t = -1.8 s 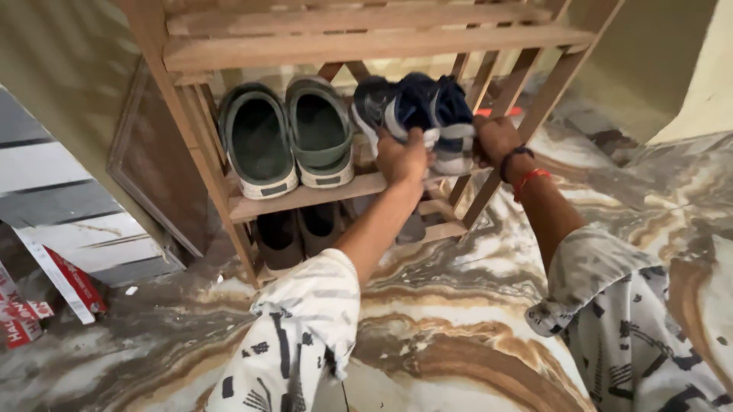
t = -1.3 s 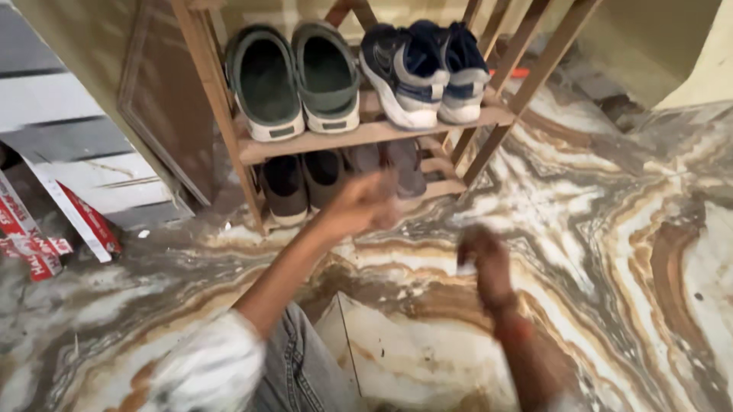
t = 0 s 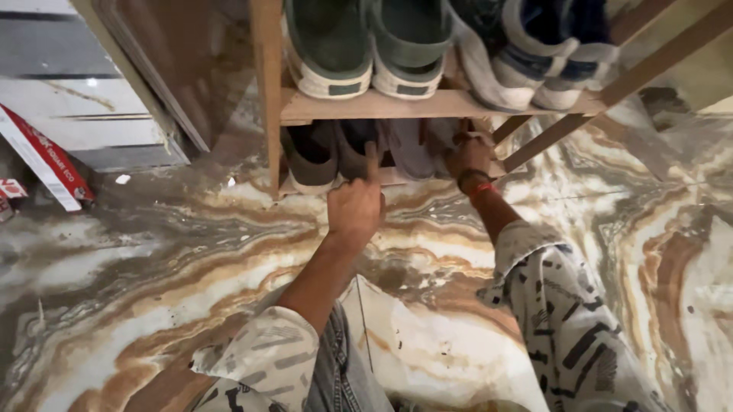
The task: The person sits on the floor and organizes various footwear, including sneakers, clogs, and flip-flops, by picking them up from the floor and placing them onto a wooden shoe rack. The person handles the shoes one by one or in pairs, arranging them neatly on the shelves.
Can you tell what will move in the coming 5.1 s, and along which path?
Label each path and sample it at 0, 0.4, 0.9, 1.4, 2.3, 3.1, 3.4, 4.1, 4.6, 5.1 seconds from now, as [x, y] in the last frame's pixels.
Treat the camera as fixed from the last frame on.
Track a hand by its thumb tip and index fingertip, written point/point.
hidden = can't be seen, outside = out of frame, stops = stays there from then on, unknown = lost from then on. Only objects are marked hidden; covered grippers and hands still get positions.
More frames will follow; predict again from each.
brown slip-on loafer: [359, 147] [371, 153] [369, 182] [503, 283] [525, 275] [614, 337] stops
brown slip-on loafer: [309, 154] [309, 154] [309, 154] [309, 154] [327, 146] [323, 149] [353, 162] [492, 263] [506, 254] [544, 296]
brown flip-flop: [447, 143] [458, 153] [501, 273] [555, 310] stops
brown flip-flop: [407, 147] [407, 147] [407, 147] [407, 147] [407, 147] [410, 150] [421, 197] [627, 335] [615, 342] [701, 384]
left hand: [377, 199]/[369, 148] [377, 198]/[373, 166] [384, 255]/[382, 258] [499, 349]/[496, 345] [387, 194]/[369, 171] [354, 190]/[347, 181] [392, 224]/[391, 219] [490, 329]/[490, 320] [511, 331]/[508, 320] [557, 380]/[552, 368]
right hand: [445, 150]/[453, 142] [437, 159]/[466, 143] [479, 302]/[500, 281] [534, 355]/[544, 332] [504, 311]/[507, 305] [423, 183]/[423, 190] [441, 257]/[442, 264] [620, 390]/[623, 402] [621, 395]/[621, 406] outside

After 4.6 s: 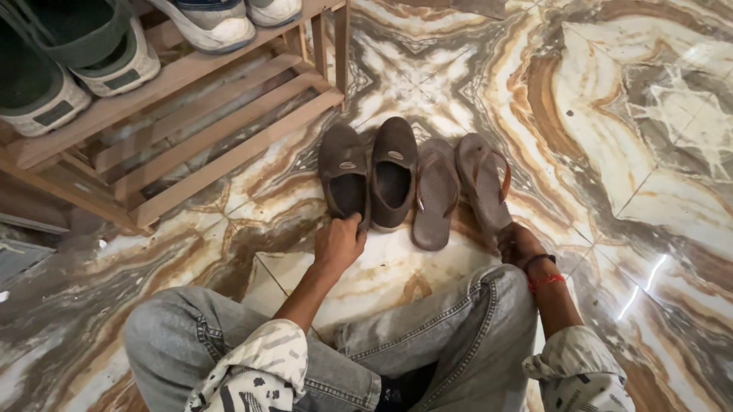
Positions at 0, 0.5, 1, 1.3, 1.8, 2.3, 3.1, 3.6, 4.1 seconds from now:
blue sneaker with dark insole: [273, 10] [273, 10] [273, 10] [273, 10] [273, 10] [273, 10] outside [319, 9] [348, 175]
green clog with strap forward: [29, 86] [29, 86] [29, 86] [29, 86] [29, 86] [29, 86] outside outside [223, 223]
brown slip-on loafer: [344, 172] [393, 186] [335, 181] [324, 187] [375, 175] stops
brown flip-flop: [484, 187] [541, 179] [418, 170] [407, 187] [432, 194] [418, 191] stops
left hand: [363, 232]/[359, 225] [420, 248]/[416, 240] [350, 233]/[338, 220] [369, 236]/[364, 229] [336, 216]/[326, 183] [11, 111]/outside [4, 123]/outside outside [238, 307]/[226, 285]
right hand: [505, 226]/[507, 234] [551, 223]/[548, 231] [447, 218]/[443, 225] [423, 241]/[422, 245] [414, 242]/[412, 249] [205, 118]/[202, 129] outside [347, 45]/[364, 17] [353, 210]/[369, 196]

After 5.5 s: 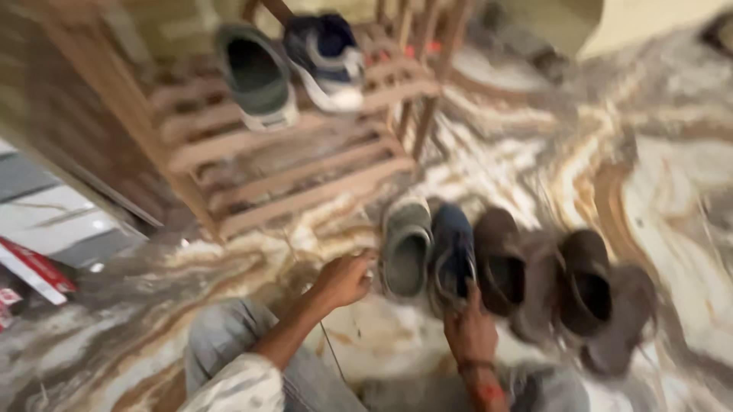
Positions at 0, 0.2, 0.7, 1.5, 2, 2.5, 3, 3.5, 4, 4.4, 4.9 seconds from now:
blue sneaker with orange insole: [324, 63] [324, 63] [321, 53] [379, 210] [365, 243] stops
green clog with strap back: [254, 76] [254, 76] [248, 58] [330, 190] [314, 244] [306, 254] [312, 254] stops
brown slip-on loafer: [583, 284] [583, 284] [583, 284] [583, 284] [583, 284] [583, 284] [583, 284] [583, 284] [583, 284] [583, 284] [590, 266]
brown slip-on loafer: [499, 261] [499, 261] [499, 261] [499, 261] [499, 261] [499, 261] [499, 261] [499, 261] [499, 261] [499, 261] [494, 245]
left hand: [362, 278]/[371, 253] [310, 217]/[309, 200] [264, 93]/[232, 65] [313, 269]/[301, 246] [328, 290]/[317, 280] [306, 290]/[298, 269] [392, 283]/[386, 273] [409, 271]/[409, 270] [378, 256]/[371, 244] [427, 287]/[423, 283] [500, 283]/[487, 296]
right hand: [447, 304]/[471, 277] [439, 277]/[459, 274] [328, 79]/[344, 38] [373, 270]/[383, 263] [368, 294]/[373, 282] [394, 306]/[403, 272] [556, 299]/[577, 289] [551, 294]/[563, 288] [567, 293]/[564, 293] [621, 309]/[614, 328] [589, 307]/[592, 331]

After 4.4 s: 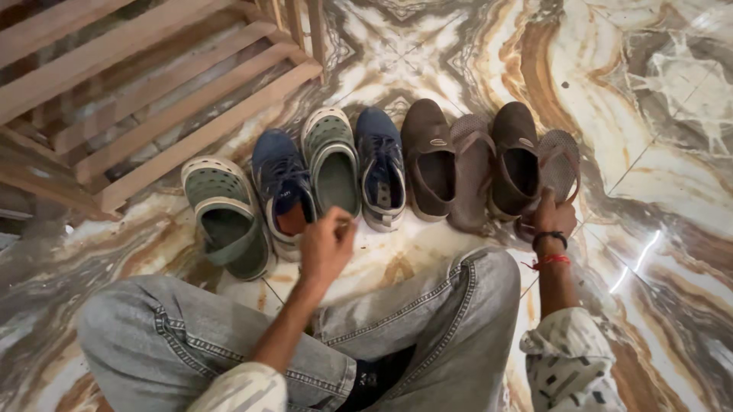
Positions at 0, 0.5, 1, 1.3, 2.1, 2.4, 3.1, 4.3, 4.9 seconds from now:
brown slip-on loafer: [514, 158] [503, 162] [512, 167] [506, 126] [250, 147] [171, 127] [113, 127] [130, 122] [130, 122]
brown slip-on loafer: [429, 158] [419, 154] [428, 140] [393, 85] [165, 153] [74, 152] [65, 162] [77, 155] [77, 155]
left hand: [353, 220]/[348, 216] [433, 192]/[424, 206] [433, 175]/[416, 152] [396, 151]/[381, 131] [164, 212]/[169, 199] [77, 189]/[90, 189] [64, 181]/[47, 188] [177, 228]/[167, 223] [230, 238]/[230, 229]
right hand: [545, 188]/[540, 207] [519, 191]/[523, 212] [525, 203]/[526, 209] [515, 183]/[519, 184] [281, 177]/[279, 175] [202, 146]/[202, 148] [130, 142]/[141, 148] [301, 212]/[305, 217] [352, 206]/[353, 223]

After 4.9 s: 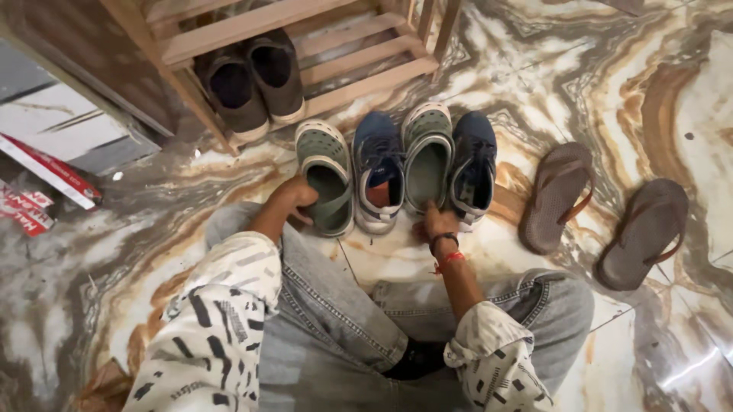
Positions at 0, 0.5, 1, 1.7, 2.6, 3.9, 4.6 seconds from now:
blue sneaker with orange insole: [378, 169] [378, 169] [376, 168] [381, 117] [318, 35] [317, 60] [317, 60]
blue sneaker with dark insole: [472, 166] [472, 166] [480, 172] [434, 115] [366, 30] [362, 52] [362, 52]
green clog with strap forward: [427, 157] [427, 157] [427, 157] [427, 157] [427, 157] [441, 173] [384, 173]
green clog with strap back: [325, 177] [325, 177] [325, 177] [325, 177] [325, 177] [350, 177] [463, 181]
left hand: [317, 197]/[318, 190] [352, 177]/[328, 175] [379, 201]/[351, 182] [388, 170]/[375, 145] [332, 58]/[320, 59] [336, 185]/[327, 151] [369, 182]/[362, 183]
right hand: [431, 199]/[426, 215] [473, 197]/[474, 224] [503, 205]/[495, 208] [456, 174]/[457, 146] [387, 55]/[379, 52] [462, 199]/[468, 208] [409, 204]/[414, 209]

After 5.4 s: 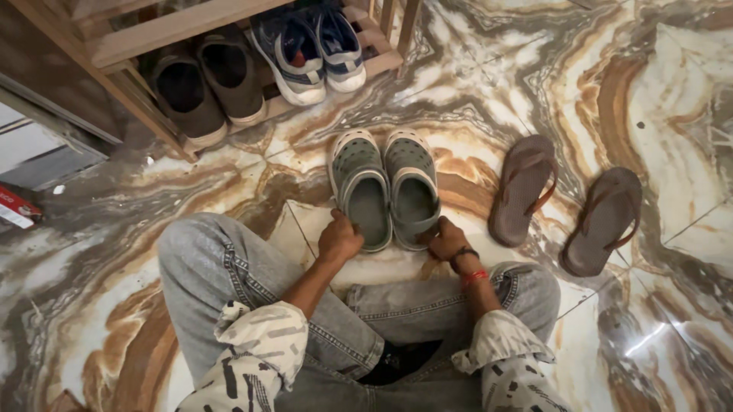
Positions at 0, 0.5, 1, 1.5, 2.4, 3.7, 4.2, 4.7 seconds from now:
green clog with strap forward: [360, 189] [342, 153] [223, 59] outside outside hidden hidden hidden
green clog with strap back: [412, 187] [411, 153] [330, 38] outside outside hidden hidden hidden
brown flip-flop: [601, 221] [601, 221] [601, 221] hidden hidden [603, 223] [502, 165] [398, 180]
brown flip-flop: [522, 190] [522, 190] [522, 190] hidden hidden [521, 186] [455, 167] [355, 174]
left hand: [355, 229]/[333, 215] [337, 216]/[315, 203] [240, 155]/[204, 141] [108, 9]/[92, 14] outside [505, 220]/[490, 201] [449, 201]/[437, 181] [348, 204]/[342, 200]
right hand: [421, 236]/[433, 235] [415, 225]/[418, 216] [368, 150]/[364, 139] [258, 2]/[266, 15] outside [595, 266]/[609, 270] [491, 222]/[506, 220] [414, 236]/[420, 224]

